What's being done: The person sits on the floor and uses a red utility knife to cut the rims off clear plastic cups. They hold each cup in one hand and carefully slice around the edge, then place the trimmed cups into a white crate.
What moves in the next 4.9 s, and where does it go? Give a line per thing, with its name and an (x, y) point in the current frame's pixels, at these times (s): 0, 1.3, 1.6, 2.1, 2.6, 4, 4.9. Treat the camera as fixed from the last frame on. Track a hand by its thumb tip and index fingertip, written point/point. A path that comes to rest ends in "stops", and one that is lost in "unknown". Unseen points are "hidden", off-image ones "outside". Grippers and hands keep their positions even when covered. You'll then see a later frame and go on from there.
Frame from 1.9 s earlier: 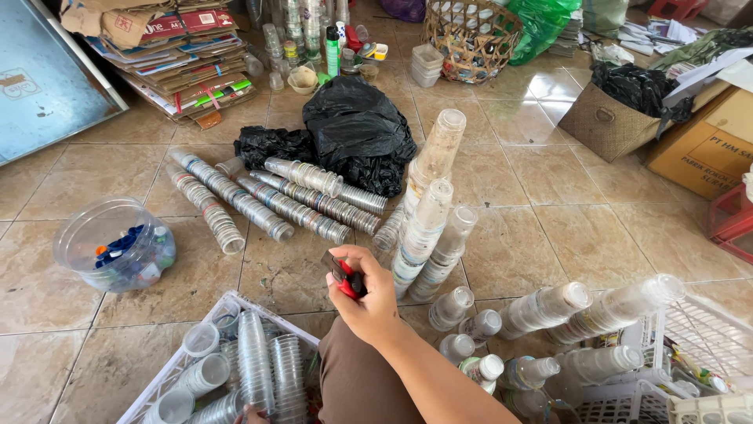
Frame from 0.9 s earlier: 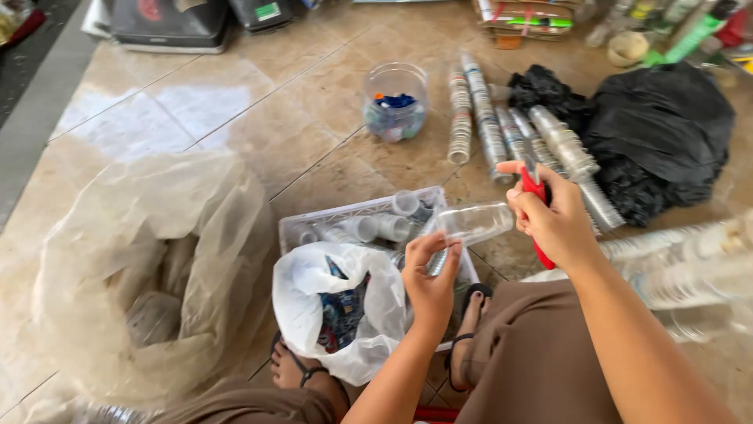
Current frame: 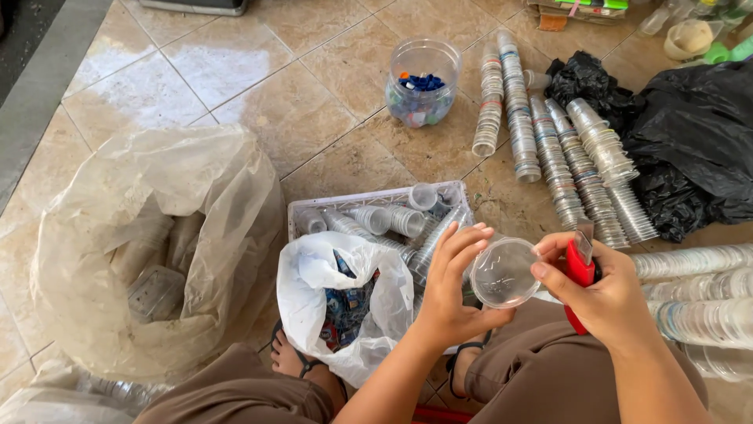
red utility knife: (580, 271) (583, 280) (588, 264) (533, 279) (497, 314) (504, 321) (502, 319)
clear plastic cup: (504, 272) (492, 294) (503, 255) (448, 244) (416, 234) (415, 236) (415, 240)
left hand: (514, 302)/(487, 244) (516, 301)/(499, 266) (481, 279)/(429, 213) (448, 252)/(433, 206) (409, 239)/(401, 200) (413, 239)/(400, 202) (418, 241)/(393, 202)
right hand: (539, 273)/(537, 257) (533, 297)/(537, 274) (549, 260)/(551, 243) (528, 265)/(503, 249) (480, 294)/(470, 280) stops

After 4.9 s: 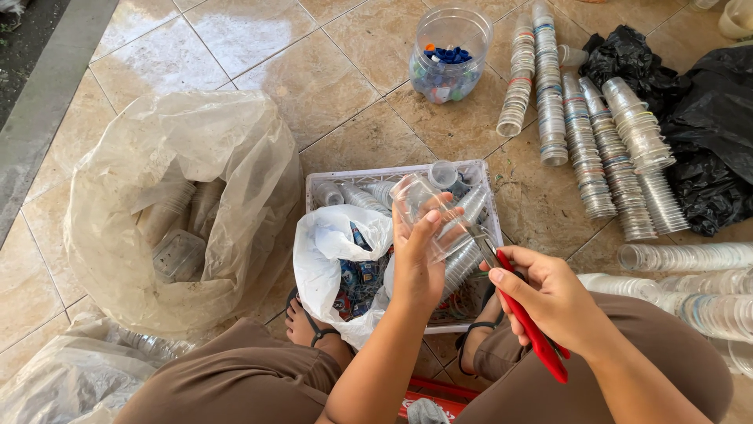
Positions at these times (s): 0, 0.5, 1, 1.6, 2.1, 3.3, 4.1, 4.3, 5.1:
left hand: (435, 219)/(410, 178) (443, 221)/(412, 184) (439, 217)/(415, 193) (440, 215)/(407, 189) (438, 214)/(402, 190) (426, 221)/(392, 182) (426, 220)/(380, 176) (441, 221)/(388, 179) (438, 230)/(407, 191)
right hand: (497, 276)/(484, 265) (497, 273)/(485, 259) (492, 278)/(487, 260) (505, 261)/(494, 256) (498, 261)/(486, 259) (497, 269)/(480, 267) (490, 276)/(476, 272) (492, 271)/(480, 260) (508, 264)/(492, 259)

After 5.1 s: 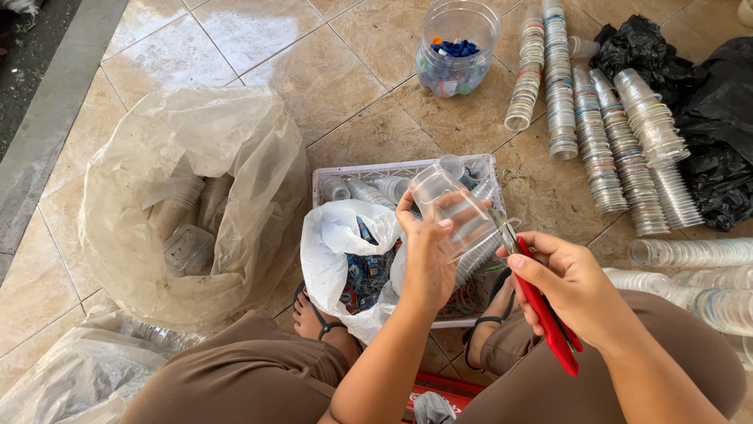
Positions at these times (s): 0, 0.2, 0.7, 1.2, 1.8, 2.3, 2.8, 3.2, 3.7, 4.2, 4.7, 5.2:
red utility knife: (535, 293) (537, 294) (531, 301) (534, 298) (533, 299) (525, 298) (523, 298) (520, 293) (526, 296) stops
clear plastic cup: (452, 211) (450, 208) (441, 209) (440, 207) (444, 211) (431, 208) (431, 210) (436, 207) (428, 205) (435, 207) (452, 217) (446, 213)
left hand: (446, 226)/(415, 186) (446, 219)/(411, 189) (445, 217)/(403, 185) (438, 218)/(404, 186) (445, 221)/(398, 180) (433, 209)/(385, 178) (438, 210)/(382, 174) (453, 217)/(393, 174) (434, 211)/(382, 168) (446, 217)/(390, 167) (438, 211)/(424, 178) (440, 210)/(410, 175)
right hand: (517, 260)/(501, 255) (519, 260)/(500, 254) (509, 267)/(491, 264) (514, 261)/(496, 259) (511, 262)/(491, 262) (501, 261)/(486, 258) (501, 265)/(487, 263) (501, 265)/(488, 255) (505, 264)/(490, 254) (500, 268)/(489, 258) (504, 262)/(491, 262) (502, 265)/(489, 264)

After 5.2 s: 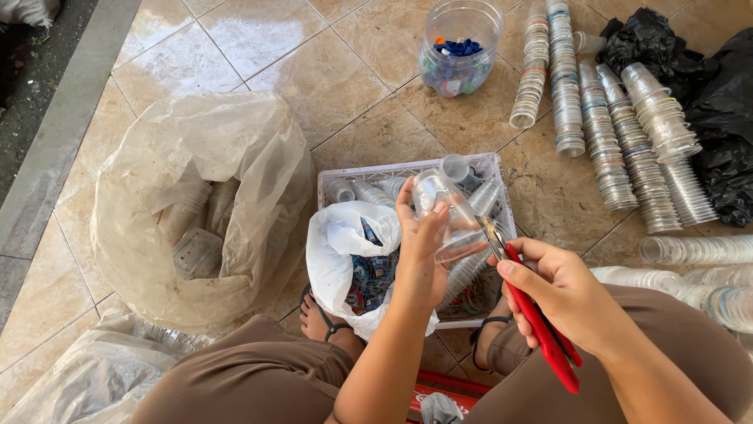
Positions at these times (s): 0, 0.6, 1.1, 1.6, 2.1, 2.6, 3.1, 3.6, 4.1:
red utility knife: (531, 304) (527, 301) (536, 301) (521, 317) (503, 293) (510, 302) stops
clear plastic cup: (448, 214) (438, 211) (433, 210) (423, 253) (423, 214) stops
left hand: (441, 212)/(411, 177) (446, 216)/(396, 177) (441, 216)/(386, 172) (461, 290)/(391, 228) (440, 231)/(373, 163) (436, 214)/(384, 162) (435, 214)/(387, 162) (430, 213)/(388, 165) (438, 206)/(394, 169)
right hand: (505, 266)/(493, 265) (505, 271)/(494, 260) (512, 269)/(497, 258) (492, 296)/(477, 289) (492, 275)/(478, 259) (490, 270)/(480, 257) (490, 270)/(478, 257) (489, 272)/(477, 264) (494, 265)/(481, 264)

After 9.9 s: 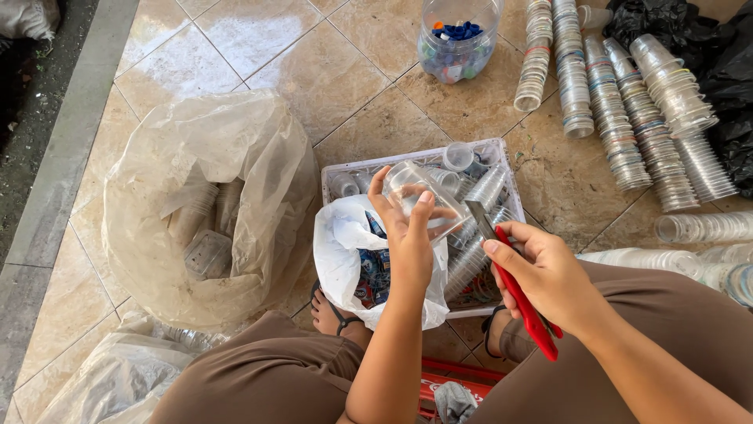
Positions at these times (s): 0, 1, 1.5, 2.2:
red utility knife: (513, 283) (448, 267) (472, 254) (521, 231)
clear plastic cup: (425, 203) (324, 201) (360, 208) (438, 209)
left hand: (424, 193)/(384, 169) (314, 191)/(284, 165) (321, 196)/(339, 184) (405, 211)/(397, 172)
right hand: (494, 244)/(484, 243) (426, 285)/(428, 279) (442, 227)/(439, 210) (484, 220)/(482, 211)

